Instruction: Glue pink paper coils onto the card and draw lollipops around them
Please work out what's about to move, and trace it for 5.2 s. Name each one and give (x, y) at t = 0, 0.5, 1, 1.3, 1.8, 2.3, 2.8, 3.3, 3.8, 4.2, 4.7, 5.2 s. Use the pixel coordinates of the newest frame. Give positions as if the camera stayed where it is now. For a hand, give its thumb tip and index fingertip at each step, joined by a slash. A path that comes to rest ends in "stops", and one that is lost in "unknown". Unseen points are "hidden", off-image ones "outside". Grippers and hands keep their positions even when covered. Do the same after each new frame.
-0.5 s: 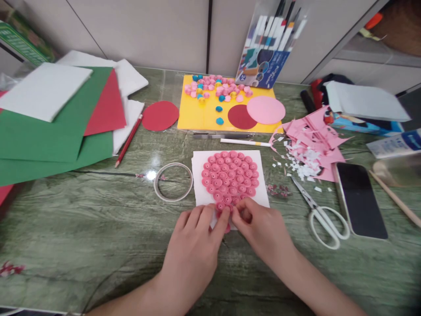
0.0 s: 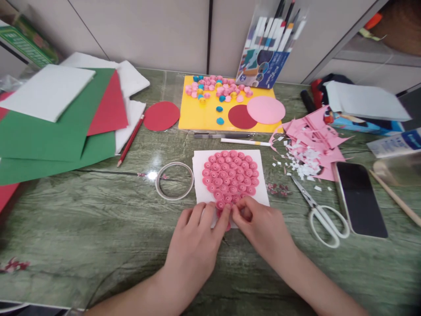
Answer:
thin roll of double-sided tape: (175, 181) (175, 181) (175, 181) (175, 181) (175, 181) (171, 181) (213, 204) (208, 206) (209, 211) (175, 177) (171, 184) (173, 187)
left hand: (208, 227)/(228, 208) (206, 227)/(231, 208) (210, 225)/(229, 210) (206, 220)/(230, 204) (183, 199)/(181, 194) (182, 197)/(183, 191) (223, 234)/(219, 234) (228, 236)/(222, 231) (233, 246)/(224, 247) (197, 197)/(194, 194) (193, 199)/(189, 191) (226, 240)/(225, 219)
right hand: (235, 207)/(238, 212) (268, 199)/(267, 204) (262, 201)/(261, 207) (251, 206)/(252, 209) (228, 209)/(247, 219) (229, 208)/(245, 217) (253, 232)/(243, 210) (242, 233)/(237, 229) (243, 227)/(244, 230) (265, 161)/(268, 147) (237, 93)/(243, 86) (248, 204)/(254, 186)

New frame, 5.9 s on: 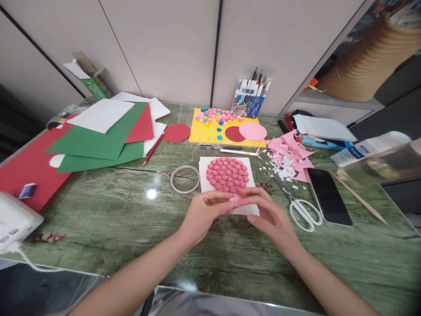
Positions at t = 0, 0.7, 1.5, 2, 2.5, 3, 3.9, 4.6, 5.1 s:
pink paper coil: (234, 202) (234, 203) (233, 204) (234, 212) (236, 211) (235, 208) (238, 232) (231, 208) (237, 209)
left hand: (237, 205)/(235, 197) (237, 206)/(237, 197) (236, 207)/(235, 199) (239, 212)/(237, 202) (239, 212)/(235, 201) (238, 209)/(237, 204) (247, 238)/(241, 223) (235, 208)/(229, 203) (240, 214)/(242, 203)
right hand: (248, 216)/(240, 207) (246, 214)/(238, 206) (251, 213)/(235, 203) (254, 214)/(239, 210) (247, 216)/(237, 211) (245, 210)/(239, 199) (251, 207)/(247, 200) (264, 195)/(263, 190) (246, 212)/(245, 208)

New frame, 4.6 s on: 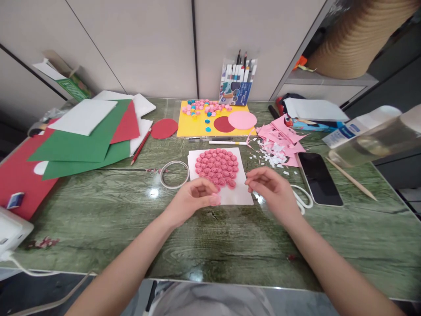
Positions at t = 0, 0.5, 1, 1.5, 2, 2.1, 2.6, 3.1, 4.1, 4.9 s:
pink paper coil: (216, 199) (223, 200) (220, 205) (219, 205) (222, 207) stops
left hand: (219, 199)/(214, 195) (225, 204)/(228, 194) (224, 206)/(226, 201) (223, 207)/(225, 200) (224, 206)/(226, 203) (224, 207)/(226, 199) (225, 209)/(224, 200) (225, 211)/(223, 200) (226, 213)/(223, 203) (226, 212)/(222, 206)
right hand: (250, 184)/(249, 178) (231, 202)/(230, 198) (229, 207)/(222, 206) (230, 206)/(229, 204) (224, 206)/(227, 203) (225, 206)/(227, 202) (224, 209)/(226, 205) stops

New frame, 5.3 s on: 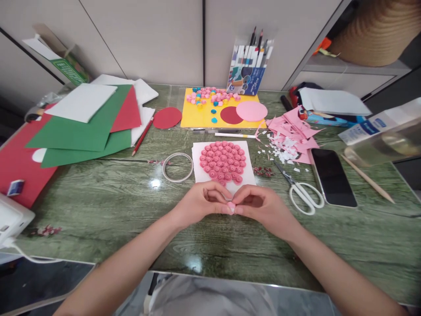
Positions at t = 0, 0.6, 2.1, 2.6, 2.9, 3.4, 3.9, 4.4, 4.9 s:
pink paper coil: (231, 208) (230, 203) (226, 203) (229, 202) (231, 205) (226, 193) (231, 196) (233, 195) (228, 194)
left hand: (234, 212)/(230, 200) (234, 207)/(229, 200) (232, 201)/(234, 203) (233, 207)/(236, 201) (235, 209)/(236, 202) (227, 196)/(229, 193) (230, 197)/(234, 197) (233, 199)/(236, 198) (208, 187)/(217, 184)
right hand: (233, 211)/(236, 207) (232, 206)/(234, 203) (236, 206)/(231, 206) (236, 198)/(236, 205) (268, 168)/(267, 173) (276, 165)/(273, 161) (241, 196)/(241, 193) (241, 194)/(240, 197) (235, 195)/(237, 199)

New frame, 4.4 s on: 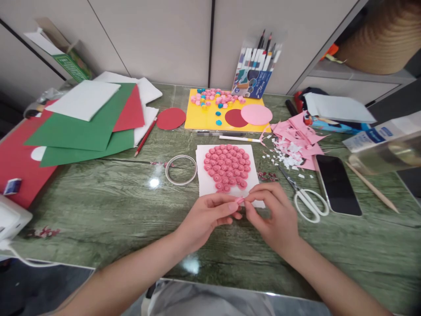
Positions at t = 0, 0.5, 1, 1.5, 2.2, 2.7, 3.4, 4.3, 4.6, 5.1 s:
pink paper coil: (239, 202) (232, 200) (231, 201) (230, 200) (231, 201) (230, 201) (229, 198) stops
left hand: (240, 206)/(242, 205) (213, 193)/(223, 190) (212, 207)/(225, 200) stops
right hand: (248, 201)/(247, 204) (239, 200)/(242, 205) (238, 200)/(238, 205) (234, 200)/(237, 204) (236, 200)/(239, 205) (235, 199)/(238, 205) (234, 197)/(236, 201) stops

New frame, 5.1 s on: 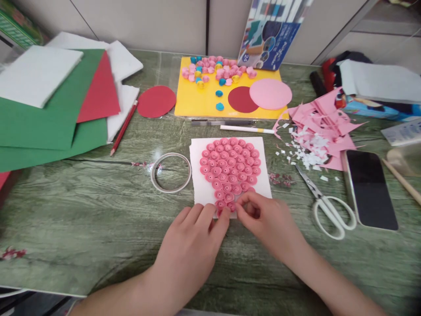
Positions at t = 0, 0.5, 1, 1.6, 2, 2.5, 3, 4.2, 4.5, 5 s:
thin roll of double-sided tape: (171, 172) (171, 172) (171, 172) (171, 172) (171, 171) (221, 203) (228, 205) (235, 223) (194, 179) (166, 165)
left hand: (208, 226)/(227, 211) (207, 227)/(228, 208) (210, 224)/(231, 208) (209, 221)/(233, 211) (177, 189)/(177, 185) (232, 245)/(232, 246) (236, 253)/(238, 254) (252, 286)/(243, 283) (210, 206)/(208, 210) (188, 185)/(181, 175)
right hand: (240, 207)/(240, 212) (240, 204)/(240, 213) (258, 194)/(256, 204) (264, 196)/(262, 203) (258, 197)/(258, 205) (270, 245)/(267, 225) (271, 240)/(266, 238) (272, 224)/(272, 227) (275, 151)/(276, 139) (224, 70)/(220, 49)

